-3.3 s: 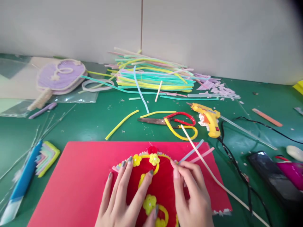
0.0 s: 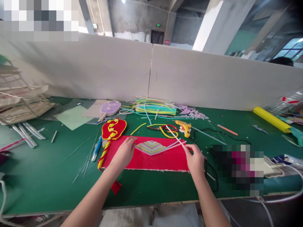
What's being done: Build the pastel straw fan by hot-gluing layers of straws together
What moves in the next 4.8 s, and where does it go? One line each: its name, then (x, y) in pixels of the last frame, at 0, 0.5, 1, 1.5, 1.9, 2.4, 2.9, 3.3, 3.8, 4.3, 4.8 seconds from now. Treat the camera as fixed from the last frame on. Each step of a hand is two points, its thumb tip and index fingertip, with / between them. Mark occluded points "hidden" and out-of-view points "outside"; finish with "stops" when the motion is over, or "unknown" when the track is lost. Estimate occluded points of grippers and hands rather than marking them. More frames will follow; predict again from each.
long pale pink pipe-cleaner straw: (186, 148) (165, 164) (163, 164) (165, 164) (165, 162) (165, 161) (165, 161) (165, 160) (164, 160) (162, 156) (162, 152)
left hand: (134, 143)/(137, 138) (146, 169)/(142, 152) (147, 169)/(143, 152) (148, 168)/(144, 151) (148, 168)/(145, 153) stops
right hand: (184, 147)/(185, 148) (160, 161)/(161, 164) (159, 162)/(159, 165) (159, 160)/(160, 164) (158, 158)/(156, 158) (153, 156)/(151, 156) (154, 157)/(152, 157) (154, 156)/(151, 156) stops

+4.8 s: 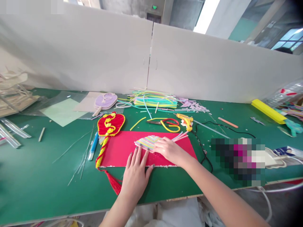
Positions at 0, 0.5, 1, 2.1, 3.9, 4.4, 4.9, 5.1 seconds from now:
yellow hot glue gun: (187, 120) (187, 120) (187, 120) (198, 113) (181, 146) stops
right hand: (155, 151)/(153, 153) (163, 148)/(162, 149) (168, 144)/(169, 145) (198, 121)/(198, 118) (180, 155)/(185, 148) (180, 156)/(184, 147) (181, 156)/(184, 147) (182, 156)/(186, 147)

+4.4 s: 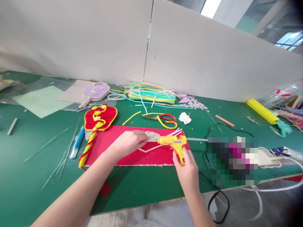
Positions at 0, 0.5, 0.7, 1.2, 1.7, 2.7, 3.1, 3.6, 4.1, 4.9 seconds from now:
yellow hot glue gun: (176, 143) (176, 143) (178, 143) (181, 144) (184, 144) (187, 145) (207, 140) (201, 137) (203, 139) (203, 139)
left hand: (144, 142)/(148, 142) (144, 141)/(148, 141) (145, 141)/(148, 141) (145, 141)/(148, 141) (144, 141)/(148, 141) (145, 141)/(148, 141) (146, 145)/(148, 143) (146, 142)/(148, 146) (146, 144)/(148, 147) (144, 145)/(145, 148)
right hand: (176, 154)/(180, 145) (177, 155)/(181, 145) (178, 155)/(182, 146) (181, 156)/(185, 146) (184, 156)/(188, 147) (187, 156)/(191, 148) (200, 145)/(207, 144) (192, 142)/(193, 138) (168, 144)/(163, 146) (168, 142)/(164, 144)

